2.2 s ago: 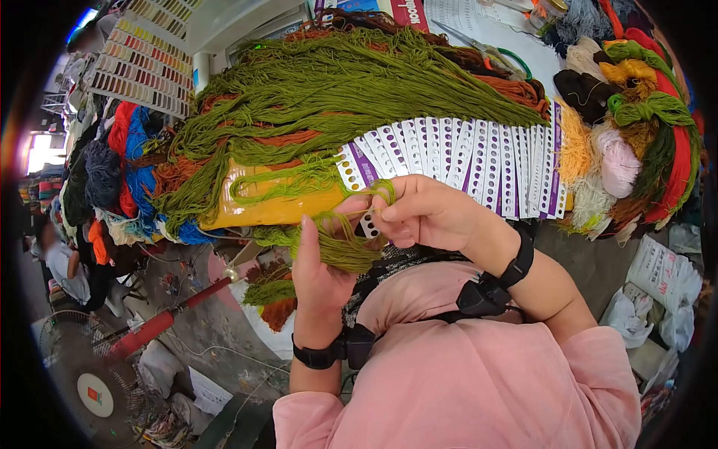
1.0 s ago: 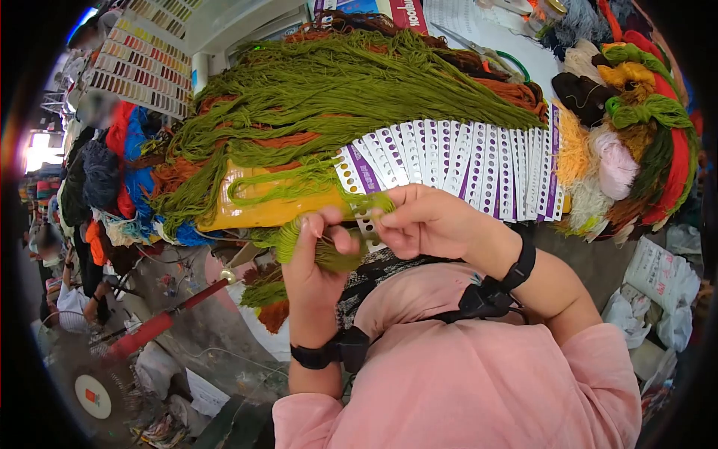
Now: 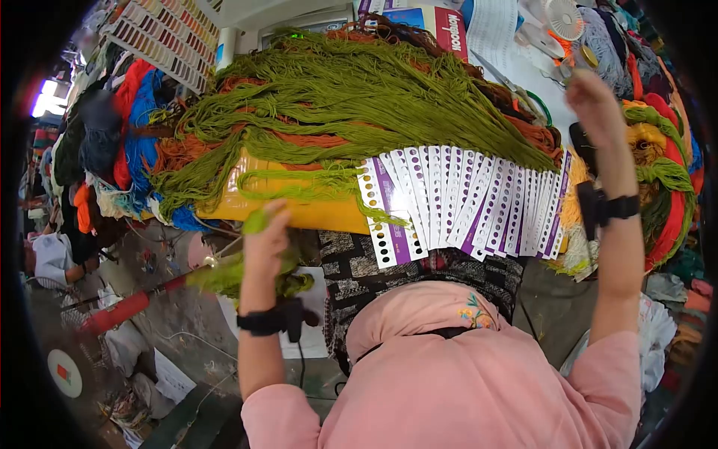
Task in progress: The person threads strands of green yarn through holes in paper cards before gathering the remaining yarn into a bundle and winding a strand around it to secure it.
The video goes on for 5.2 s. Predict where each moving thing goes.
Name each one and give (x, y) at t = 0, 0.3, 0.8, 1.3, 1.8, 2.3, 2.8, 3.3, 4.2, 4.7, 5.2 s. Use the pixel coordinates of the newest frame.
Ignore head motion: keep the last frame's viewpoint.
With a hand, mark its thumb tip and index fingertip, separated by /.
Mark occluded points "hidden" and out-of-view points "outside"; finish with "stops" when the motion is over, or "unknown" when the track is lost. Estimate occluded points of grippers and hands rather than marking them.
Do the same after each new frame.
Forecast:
green yarn bundle: (238, 260) (256, 187) (331, 186) (337, 174) (322, 172) (295, 180) (197, 223) (381, 252) (405, 261) (389, 260) (392, 265)
small bunch of green yarn strands: (470, 132) (454, 118) (468, 125) (462, 130) (463, 134) (416, 152) (261, 158) stops
left hand: (279, 215)/(279, 207) (239, 185)/(239, 175) (387, 165)/(387, 170) (380, 168)/(380, 168) (350, 164)/(354, 163) (311, 167)/(311, 175) (140, 183)/(150, 176) (357, 219)/(401, 207) (383, 227)/(423, 208) (391, 235)/(409, 219) (361, 229)/(411, 211)
right hand: (591, 76)/(586, 75) (486, 108)/(480, 111) (400, 158)/(404, 153) (389, 192)/(390, 166) (391, 181)/(393, 162) (383, 186)/(389, 160) (378, 183)/(385, 157) (404, 241)/(397, 243) (423, 246)/(419, 249) (433, 238)/(429, 242) (435, 224)/(426, 236)

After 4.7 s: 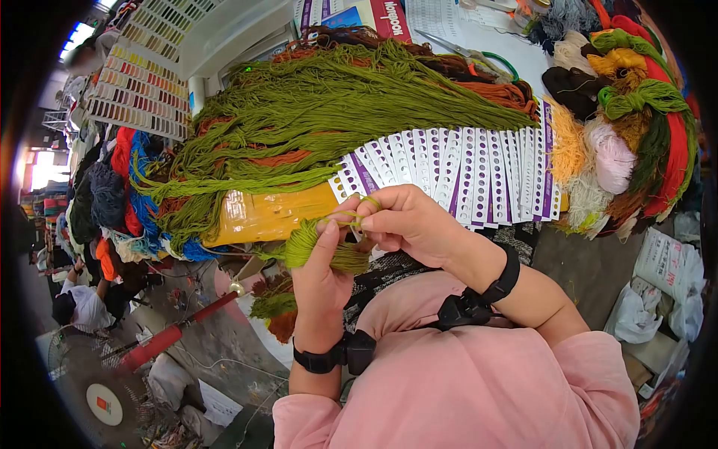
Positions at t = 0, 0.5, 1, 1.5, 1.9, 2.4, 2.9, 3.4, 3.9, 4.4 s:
green yarn bundle: (331, 249) (335, 254) (335, 254) (334, 258) (339, 261) (337, 259) (342, 260) (341, 258) (293, 232) (284, 289)
small bunch of green yarn strands: hidden hidden hidden hidden hidden hidden (357, 216) (359, 209) (372, 238) (482, 135)
left hand: (327, 226)/(344, 208) (297, 226)/(346, 200) (308, 227)/(349, 203) (326, 231)/(340, 210) (325, 231)/(341, 211) (313, 228)/(345, 209) (314, 231)/(350, 203) (327, 234)/(336, 207) (312, 225)/(324, 237) (201, 329)/(201, 332)
right hand: (365, 221)/(362, 225) (370, 207)/(363, 221) (360, 239)/(355, 239) (363, 235)/(359, 234) (360, 235)/(356, 234) (359, 235)/(353, 236) (342, 242)/(335, 239) (351, 228)/(358, 236) (391, 239)/(397, 243) (609, 38)/(610, 41)

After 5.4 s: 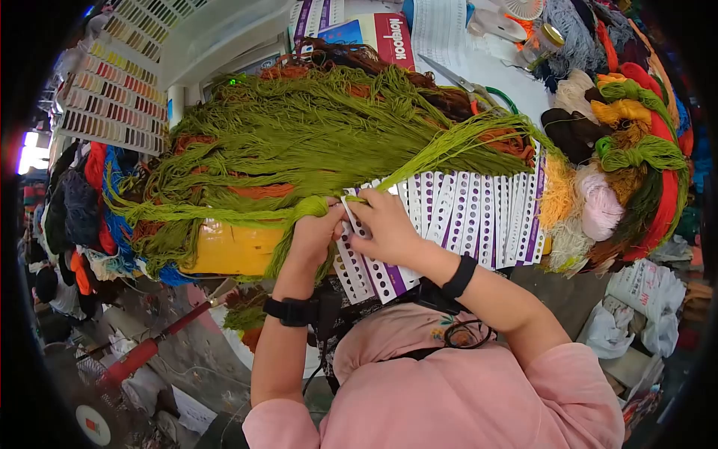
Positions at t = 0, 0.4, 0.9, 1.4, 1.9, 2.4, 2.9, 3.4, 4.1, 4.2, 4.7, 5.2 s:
green yarn bundle: (303, 216) (291, 217) (309, 210) (166, 273) (321, 305) (341, 319) (345, 324) (343, 326) (341, 329) (343, 331) (343, 330) (339, 326)
small bunch of green yarn strands: (432, 154) (431, 158) (441, 159) (218, 224) stops
left hand: (343, 206)/(345, 206) (321, 209)/(325, 212) (344, 215)/(341, 210) (110, 247)/(117, 245) (290, 283)/(339, 262) (332, 299)/(358, 278) (324, 300)/(360, 279) (323, 298)/(360, 272) (317, 300)/(351, 277) (332, 308)/(347, 287) (332, 306)/(333, 294) (326, 298)/(335, 286)
right hand: (354, 235)/(354, 208) (355, 226)/(356, 199) (358, 214)/(356, 192) (348, 223)/(352, 194) (337, 294)/(334, 299) (377, 305)/(369, 308) (384, 294)/(378, 304) (370, 299)/(363, 295) (367, 300)/(364, 305) (364, 301)/(363, 305) (365, 306)/(359, 309) (367, 288)/(355, 302)

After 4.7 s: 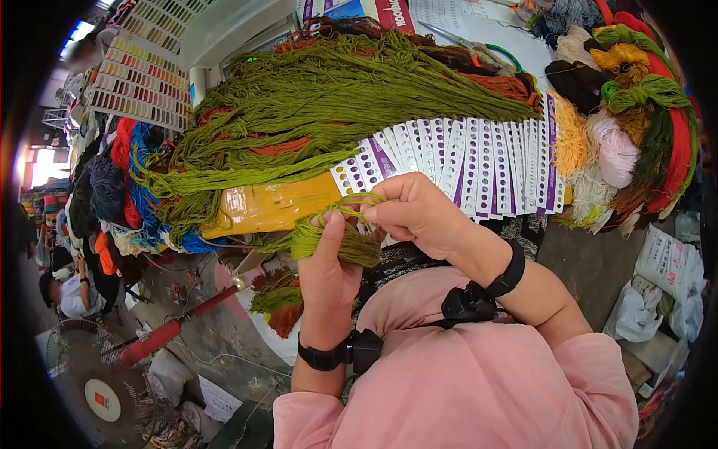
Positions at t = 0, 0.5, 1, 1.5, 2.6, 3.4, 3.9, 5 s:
green yarn bundle: (348, 244) (345, 243) (349, 241) (347, 241) (346, 244) (275, 274) (262, 288) (333, 150)
small bunch of green yarn strands: hidden hidden hidden (370, 184) (360, 202) (395, 119) (565, 64) (442, 76)
left hand: (336, 215)/(337, 204) (331, 211)/(341, 201) (338, 204)/(349, 195) (309, 210)/(352, 190) (320, 218)/(343, 205) (219, 294)/(216, 295) (206, 278)/(210, 274) (365, 146)/(367, 149)
right hand: (368, 213)/(363, 219) (371, 195)/(359, 213) (371, 203)/(366, 220) (374, 193)/(367, 200) (359, 214)/(359, 220) (509, 31)/(473, 25) (596, 17)/(590, 13) (383, 162)/(381, 138)

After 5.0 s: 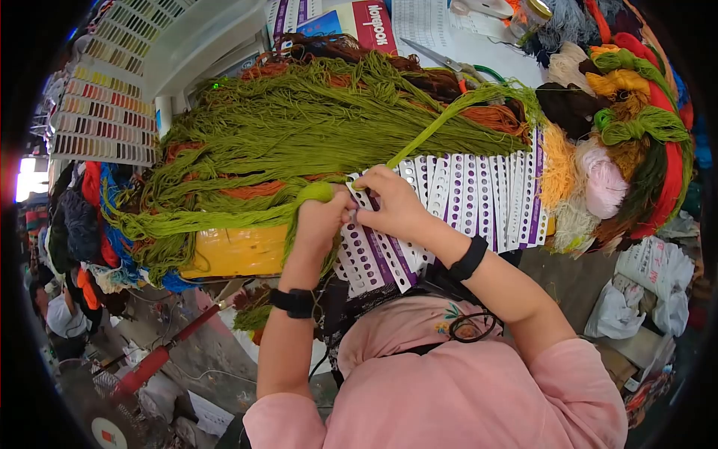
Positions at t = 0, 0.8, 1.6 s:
green yarn bundle: (309, 200) (300, 202) (285, 304)
small bunch of green yarn strands: (432, 128) (439, 141) (218, 242)
white and purple punched card: (381, 236) (381, 238) (364, 267)
left hand: (343, 195)/(344, 197) (330, 201)/(328, 204) (258, 279)/(288, 256)
right hand: (362, 214)/(359, 187) (357, 205)/(359, 181) (339, 256)/(339, 250)

